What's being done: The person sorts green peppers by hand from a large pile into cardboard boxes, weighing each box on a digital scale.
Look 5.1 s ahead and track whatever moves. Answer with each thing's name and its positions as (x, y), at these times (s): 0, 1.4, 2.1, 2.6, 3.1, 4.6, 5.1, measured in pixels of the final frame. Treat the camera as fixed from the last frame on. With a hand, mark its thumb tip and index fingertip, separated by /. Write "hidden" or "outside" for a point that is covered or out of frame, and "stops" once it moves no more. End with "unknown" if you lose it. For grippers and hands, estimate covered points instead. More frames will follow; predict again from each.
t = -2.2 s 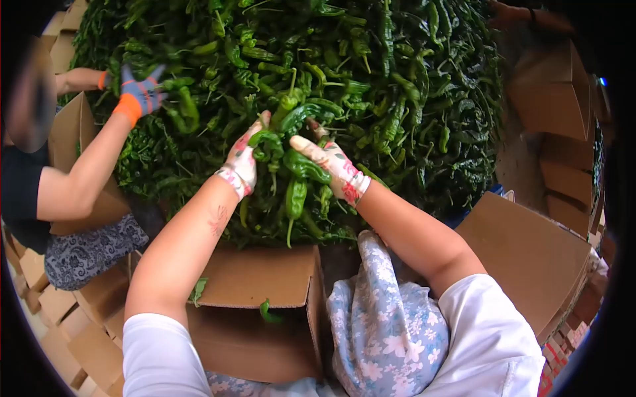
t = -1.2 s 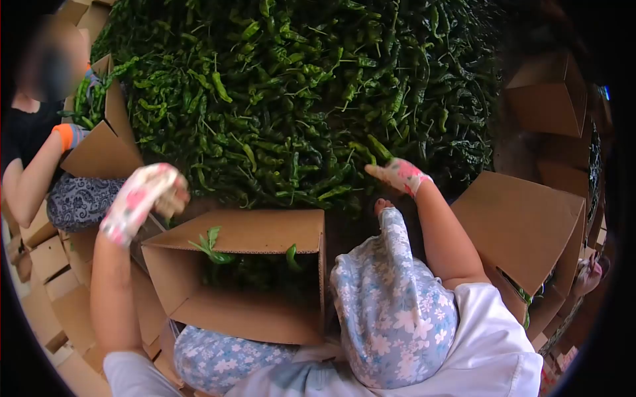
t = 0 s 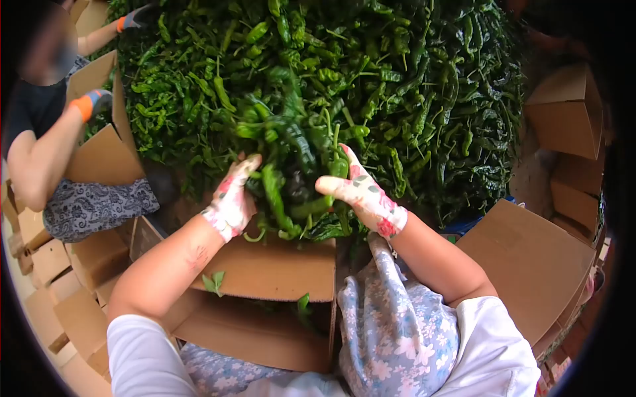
bunch of green peppers: hidden hidden (302, 88) (159, 387) (147, 319) hidden hidden
left hand: (253, 159)/(261, 155) (299, 66)/(266, 70) (286, 107)/(279, 94) (139, 356)/(121, 326) (147, 336)/(143, 313) (241, 270)/(242, 262) (238, 311)/(244, 300)
right hand: (317, 189)/(335, 152) (368, 134)/(354, 140) (302, 153)/(311, 113) outside (192, 337)/(161, 306) (269, 271)/(269, 266) (304, 309)/(294, 308)

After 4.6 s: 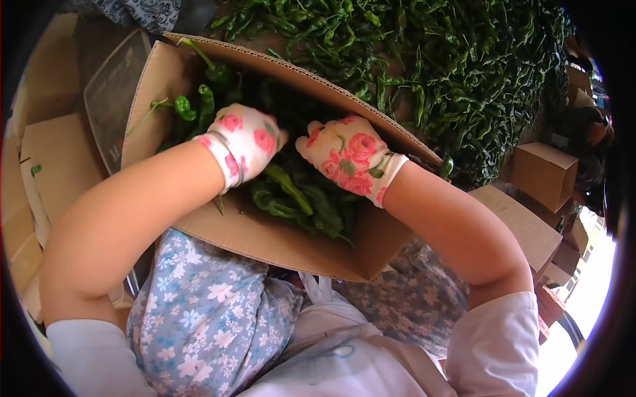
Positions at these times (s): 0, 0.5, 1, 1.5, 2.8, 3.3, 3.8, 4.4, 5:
dark green pepper: hidden hidden (420, 211) outside hidden hidden hidden hidden hidden
bunch of green peppers: hidden hidden hidden hidden hidden hidden (496, 317) (510, 391) outside
left hand: (263, 148)/(263, 139) (242, 208)/(251, 195) (289, 223)/(306, 203) outside (111, 314)/(107, 312) (86, 269)/(80, 259) outside (257, 369)/(269, 338) (22, 215)/(73, 106)
right hand: (324, 153)/(324, 147) (387, 204)/(383, 199) (458, 249)/(456, 236) outside (528, 353)/(547, 322) (488, 358)/(517, 342) (480, 333)/(509, 313) (524, 384)/(540, 373) outside

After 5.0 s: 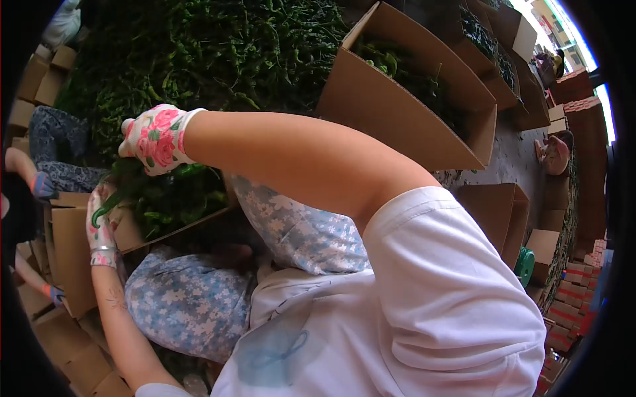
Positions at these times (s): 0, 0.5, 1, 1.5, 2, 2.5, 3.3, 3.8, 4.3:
open cardboard pepper box: (169, 203) (169, 203) (169, 203) (169, 203) (169, 203) (169, 203) (278, 60) (420, 101) (420, 108)
open cardboard pepper box: (412, 94) (412, 94) (412, 94) (436, 107) (452, 255) (430, 257) stops
bunch of green peppers: (139, 184) (88, 134) hidden hidden hidden hidden hidden hidden hidden
left hand: (92, 194)/(98, 185) (95, 191)/(104, 186) (123, 184)/(124, 175) (357, 37)/(339, 31) (503, 197)/(498, 189) (103, 186)/(75, 169) (137, 102)/(119, 112) (381, 43)/(346, 54) (112, 153)/(120, 161)
right hand: (150, 167)/(130, 156) (121, 128)/(115, 119) (475, 69)/(470, 45) (506, 153)/(505, 166) (436, 315)/(432, 318) (436, 188)/(424, 192) (430, 55)/(434, 65) (501, 136)/(503, 149) (506, 125)/(504, 105)

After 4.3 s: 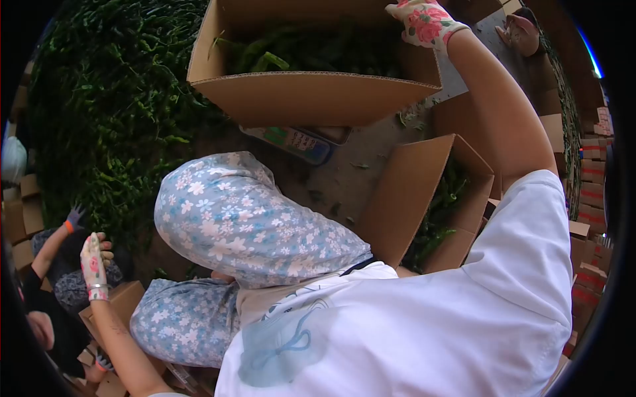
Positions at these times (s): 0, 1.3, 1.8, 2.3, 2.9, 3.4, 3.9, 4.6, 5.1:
open cardboard pepper box: (316, 60) (316, 60) (316, 60) (316, 60) (309, 47) (526, 234) (467, 264) stops
cardboard box of pepper scraps with a plastic bag: hidden hidden hidden hidden hidden hidden outside (230, 380) (236, 373)
small bunch of green peppers: hidden (159, 183) (76, 90) hidden hidden hidden hidden hidden hidden
left hand: (93, 231)/(101, 233) (154, 187)/(154, 184) (45, 123)/(45, 97) (174, 25)/(172, 22) (168, 48)/(160, 52) (559, 129)/(543, 100) (101, 269)/(89, 257) (258, 394)/(269, 386) (267, 395)/(263, 390)
right hand: (409, 26)/(398, 7) (168, 172)/(149, 169) unknown

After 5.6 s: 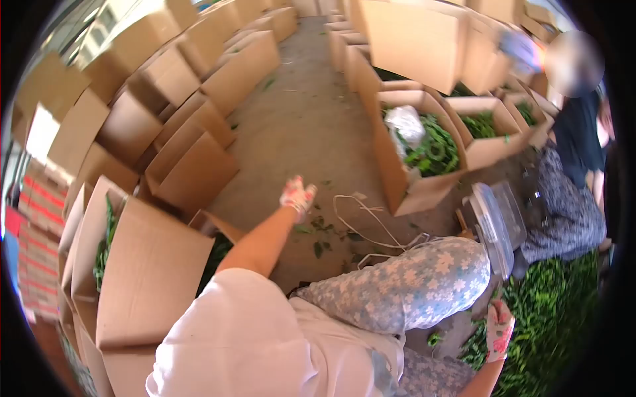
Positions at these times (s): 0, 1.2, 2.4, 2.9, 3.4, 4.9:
open brown cardboard carton: (194, 174) (350, 139) hidden (517, 378) (530, 369) (520, 387)
empty brown cardboard carton: (194, 124) (194, 124) (344, 197) (421, 206) hidden hidden
left hand: (314, 187)/(299, 179) (214, 109)/(207, 97) (372, 207)/(371, 205) (418, 222)/(413, 213) (469, 256)/(465, 251) unknown
right hand: (493, 309)/(493, 303) (339, 145)/(344, 143) unknown

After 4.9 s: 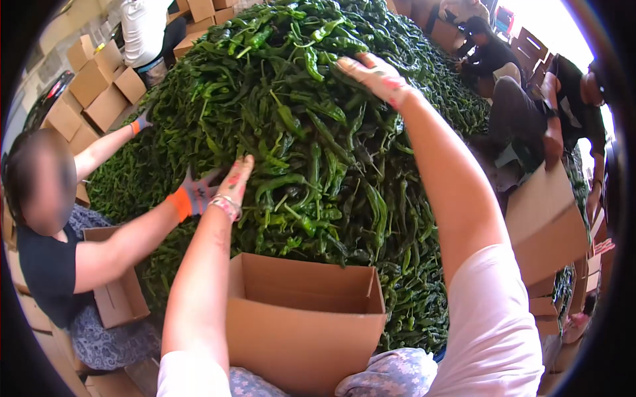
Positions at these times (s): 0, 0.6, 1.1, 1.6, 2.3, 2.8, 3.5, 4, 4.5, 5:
bunch of green peppers: hidden hidden hidden hidden hidden hidden hidden (318, 229) (300, 314) (296, 381)
left hand: (248, 164)/(237, 158) (239, 199)/(245, 191) (252, 183)/(247, 187) (279, 173)/(280, 182) (255, 219)/(245, 207) (283, 248)/(273, 237) (296, 223)/(278, 223) (307, 222)/(292, 225) (277, 340)/(291, 323) (215, 367)/(211, 354)
right hand: (341, 67)/(360, 55) (319, 264)/(311, 216) (354, 100)/(370, 85) (341, 195)/(342, 158) (362, 188)/(365, 175) (313, 264)/(314, 229) (372, 228)/(396, 201) (323, 244)/(337, 221) (327, 357)/(305, 330) (367, 370)/(391, 362)

